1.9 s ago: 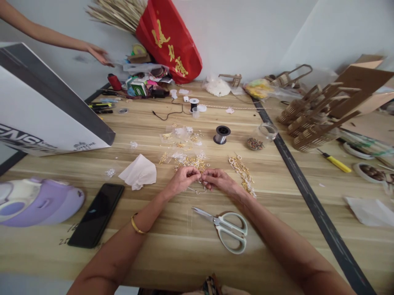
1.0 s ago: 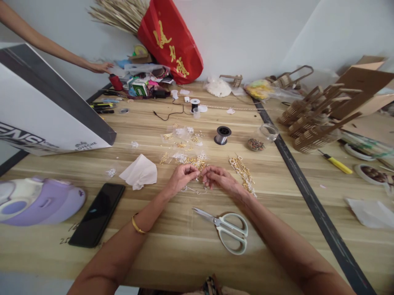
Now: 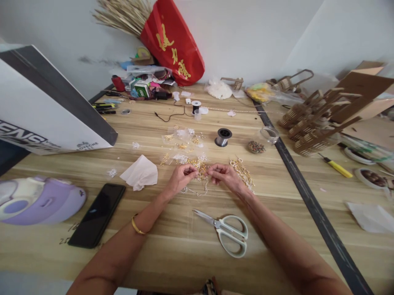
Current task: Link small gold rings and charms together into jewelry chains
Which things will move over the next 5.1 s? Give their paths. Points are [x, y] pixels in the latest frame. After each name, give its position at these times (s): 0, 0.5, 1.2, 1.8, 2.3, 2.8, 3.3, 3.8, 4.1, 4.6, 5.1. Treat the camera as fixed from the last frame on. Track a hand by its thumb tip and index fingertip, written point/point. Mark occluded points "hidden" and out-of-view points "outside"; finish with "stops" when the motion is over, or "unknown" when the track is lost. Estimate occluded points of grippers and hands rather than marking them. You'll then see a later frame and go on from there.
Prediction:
left hand: [200, 174]/[198, 174] [203, 176]/[201, 177] [205, 179]/[204, 177] [208, 184]/[205, 184] [206, 177]/[203, 179] [204, 175]/[202, 177] stops
right hand: [209, 172]/[208, 175] [206, 174]/[205, 175] [206, 175]/[206, 174] [205, 176]/[204, 176] [207, 176]/[202, 175] [206, 178]/[203, 176] [207, 176]/[204, 176] [206, 179]/[202, 180] [205, 180]/[203, 182] [204, 182]/[203, 183] [204, 178]/[201, 173]

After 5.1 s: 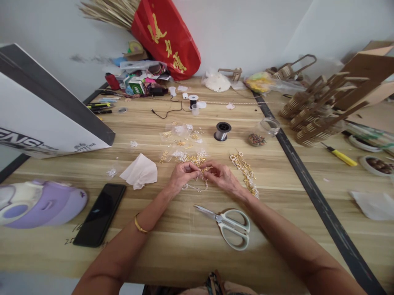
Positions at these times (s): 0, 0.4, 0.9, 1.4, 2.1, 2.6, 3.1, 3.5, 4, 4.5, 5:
right hand: [204, 174]/[200, 169] [203, 175]/[202, 173] [204, 173]/[202, 174] [204, 174]/[204, 175] [205, 171]/[204, 174] [204, 169]/[205, 174] [205, 172]/[206, 175] [206, 172]/[206, 175] [206, 171]/[207, 174] [206, 168]/[208, 171] [207, 167]/[208, 170]

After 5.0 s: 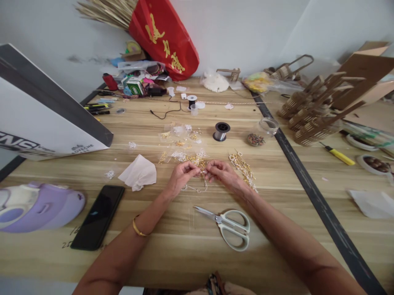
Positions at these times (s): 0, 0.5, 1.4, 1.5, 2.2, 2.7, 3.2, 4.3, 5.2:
right hand: [206, 168]/[207, 171] [205, 169]/[206, 173] [205, 168]/[207, 172] [205, 168]/[207, 172] [205, 168]/[207, 172] [206, 168]/[207, 172] [204, 173]/[203, 174] stops

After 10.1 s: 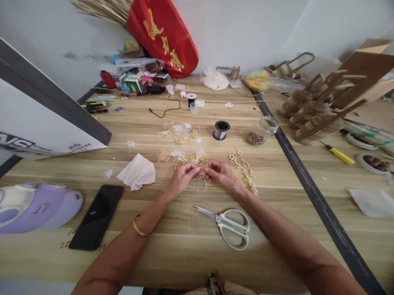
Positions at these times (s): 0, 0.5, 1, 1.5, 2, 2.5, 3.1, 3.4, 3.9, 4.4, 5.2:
left hand: [201, 169]/[200, 174] [202, 172]/[199, 174] [200, 171]/[196, 172] [201, 170]/[198, 171] [202, 170]/[200, 172] [204, 175]/[202, 173] [204, 178]/[201, 175] [204, 172]/[204, 174] stops
right hand: [204, 169]/[205, 172] [208, 164]/[208, 167] [210, 165]/[211, 168] [208, 166]/[208, 164] [205, 173]/[203, 174] [204, 171]/[204, 172] [202, 173]/[202, 175] [203, 171]/[203, 173] [206, 168]/[205, 158] [200, 177]/[198, 169] [202, 175]/[202, 170]

